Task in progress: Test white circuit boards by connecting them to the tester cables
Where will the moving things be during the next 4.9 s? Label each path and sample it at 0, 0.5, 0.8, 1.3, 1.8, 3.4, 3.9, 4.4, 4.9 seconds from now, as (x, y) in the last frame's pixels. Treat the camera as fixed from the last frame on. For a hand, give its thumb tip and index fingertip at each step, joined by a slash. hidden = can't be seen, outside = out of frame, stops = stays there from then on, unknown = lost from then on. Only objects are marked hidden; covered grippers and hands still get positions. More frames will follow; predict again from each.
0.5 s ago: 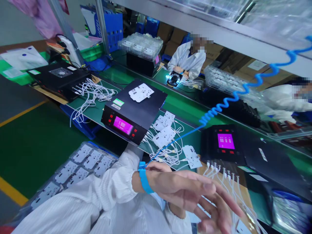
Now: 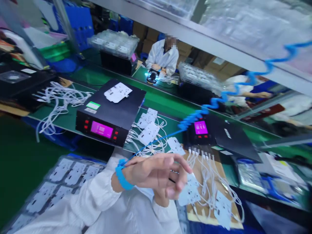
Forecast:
left hand: (170, 160)/(189, 175) (134, 102)/(131, 100) (136, 107)/(133, 106) (140, 109)/(135, 107) (138, 111)/(137, 107) (142, 121)/(141, 106) (148, 128)/(148, 116) (147, 128)/(148, 116) (145, 125)/(142, 125)

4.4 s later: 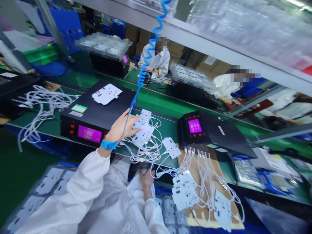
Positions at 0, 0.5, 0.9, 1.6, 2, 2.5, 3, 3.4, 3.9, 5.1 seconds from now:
left hand: (140, 129)/(140, 116) (137, 126)/(134, 126) (138, 125)/(134, 126) (139, 124)/(134, 125) stops

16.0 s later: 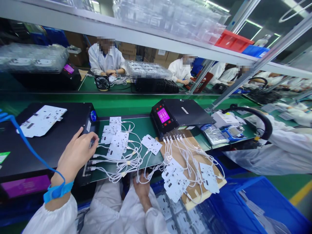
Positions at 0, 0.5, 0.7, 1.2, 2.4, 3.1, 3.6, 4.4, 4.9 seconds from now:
white circuit board: (152, 144) (152, 144) (152, 144) (152, 144) (152, 144) (152, 144) (152, 144) (149, 139) (147, 137)
white tester cable: (148, 158) (148, 158) (148, 158) (148, 158) (148, 158) (148, 158) (148, 158) (149, 155) (152, 142)
left hand: (98, 139)/(97, 142) (98, 140)/(97, 141) (98, 139)/(97, 141) (98, 139)/(97, 141) (98, 139)/(96, 141) (98, 139)/(97, 142) (98, 140)/(97, 141) (133, 150)/(134, 149) (147, 135)/(146, 134)
right hand: (136, 178)/(141, 172) (136, 178)/(141, 173) (136, 179)/(141, 173) (135, 179)/(142, 173) (135, 179)/(140, 173) (135, 179)/(141, 172) (132, 195)/(130, 193) (157, 138)/(155, 140) (157, 140)/(152, 144)

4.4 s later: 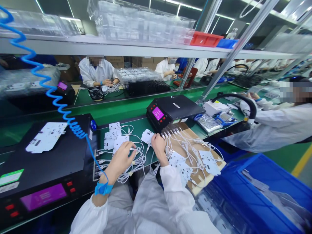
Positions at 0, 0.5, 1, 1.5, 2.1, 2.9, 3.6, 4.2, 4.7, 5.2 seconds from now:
white circuit board: (148, 137) (146, 135) (138, 128) (139, 132) (174, 142) (177, 145) (175, 145) (176, 146) (179, 152) (180, 152)
white circuit board: (177, 161) (177, 161) (177, 161) (177, 161) (177, 161) (178, 143) (176, 143) (177, 145) (179, 150) (181, 152)
white circuit board: (182, 173) (182, 173) (182, 173) (182, 173) (182, 173) (182, 173) (182, 173) (182, 176) (181, 153) (182, 151)
white tester cable: (152, 153) (152, 140) (149, 139) stops
left hand: (135, 149)/(136, 148) (145, 133)/(144, 133) (134, 125)/(132, 124) (136, 132)/(137, 128) (175, 144)/(174, 137) (184, 149)/(180, 139) (178, 146)/(174, 138) (179, 151)/(175, 141) (186, 156)/(181, 150) (183, 153)/(177, 147)
right hand: (155, 135)/(154, 137) (156, 136)/(152, 141) (147, 136)/(147, 138) unknown

